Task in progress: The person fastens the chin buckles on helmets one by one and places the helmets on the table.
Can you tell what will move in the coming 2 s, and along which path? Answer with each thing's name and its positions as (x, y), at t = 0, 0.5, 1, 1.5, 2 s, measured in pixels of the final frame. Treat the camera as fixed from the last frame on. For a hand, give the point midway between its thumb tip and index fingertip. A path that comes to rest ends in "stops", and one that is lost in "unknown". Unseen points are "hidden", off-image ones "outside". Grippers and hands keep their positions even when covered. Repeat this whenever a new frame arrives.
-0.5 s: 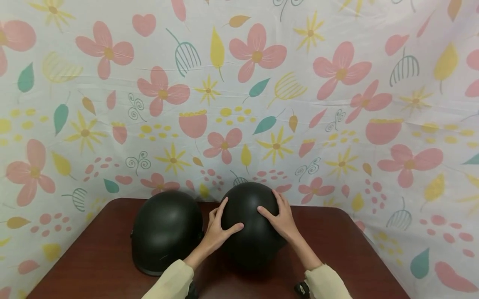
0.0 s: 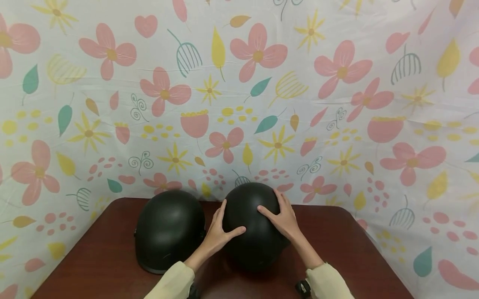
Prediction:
black helmet: (254, 226) (255, 226) (259, 232) stops

